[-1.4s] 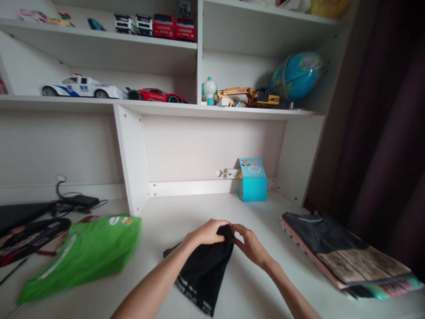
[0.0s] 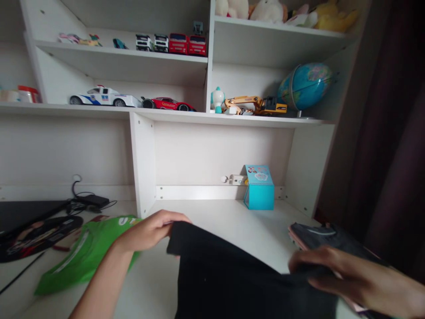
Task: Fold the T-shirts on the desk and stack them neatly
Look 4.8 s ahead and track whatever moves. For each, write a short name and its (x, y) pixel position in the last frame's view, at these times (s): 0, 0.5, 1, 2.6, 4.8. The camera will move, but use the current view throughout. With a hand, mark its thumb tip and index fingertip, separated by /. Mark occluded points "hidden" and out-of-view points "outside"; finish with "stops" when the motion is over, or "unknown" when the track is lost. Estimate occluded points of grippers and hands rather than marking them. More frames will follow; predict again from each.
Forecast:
black T-shirt with white lettering: (239, 285) (236, 184) (223, 264) (224, 251) (229, 263)
left hand: (181, 225)/(191, 231) (183, 176)/(196, 169) (211, 250)/(216, 246) (204, 234)/(202, 222) (181, 197)/(180, 198)

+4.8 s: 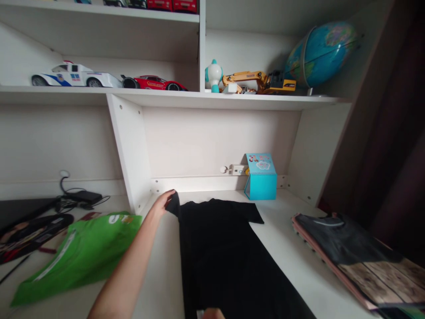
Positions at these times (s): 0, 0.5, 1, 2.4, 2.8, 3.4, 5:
black T-shirt with white lettering: (229, 261) (232, 262) (230, 254) (232, 254) (230, 254) (227, 274) (226, 274)
left hand: (175, 192)/(175, 194) (206, 195)/(207, 197) (201, 218)/(201, 211) (200, 219)/(199, 211) (192, 211)/(195, 207) (194, 213)/(197, 210) (219, 298)/(219, 257)

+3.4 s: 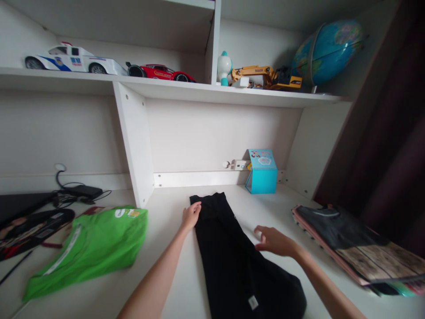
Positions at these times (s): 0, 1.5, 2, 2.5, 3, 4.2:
black T-shirt with white lettering: (236, 261) (239, 260) (238, 274) (256, 298) (222, 251) (224, 244)
left hand: (200, 206)/(202, 203) (234, 282)/(230, 246) outside (216, 273)/(217, 264) (191, 222)/(193, 223) (261, 299)/(254, 261)

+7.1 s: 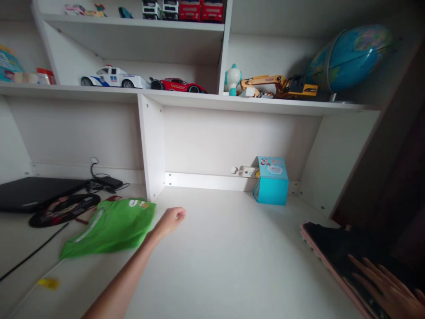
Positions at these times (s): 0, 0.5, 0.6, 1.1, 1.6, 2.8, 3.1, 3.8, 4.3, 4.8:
green T-shirt with beer print: (113, 227) (123, 225) (125, 225) (137, 223) (188, 239) (174, 244) (176, 249) (223, 190) (219, 241) (217, 252)

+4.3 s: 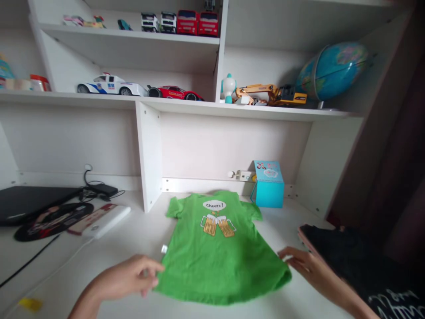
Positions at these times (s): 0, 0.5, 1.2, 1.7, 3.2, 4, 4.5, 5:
green T-shirt with beer print: (219, 248) (218, 260) (218, 260) (218, 260) (218, 260) (218, 260) (218, 258) (219, 252)
left hand: (159, 266)/(164, 259) (203, 234)/(198, 220) (201, 235)/(196, 220) unknown
right hand: (287, 256)/(281, 256) (233, 234)/(236, 223) unknown

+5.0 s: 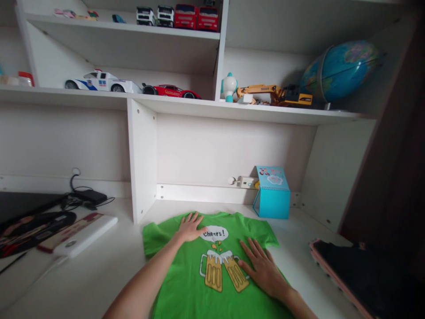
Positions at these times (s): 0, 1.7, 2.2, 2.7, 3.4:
green T-shirt with beer print: (219, 275) (225, 285) (238, 283) (240, 280) (233, 282)
left hand: (208, 228)/(204, 216) (159, 210)/(158, 213) (219, 208)/(216, 210) (205, 226)/(205, 220) (202, 233)/(201, 223)

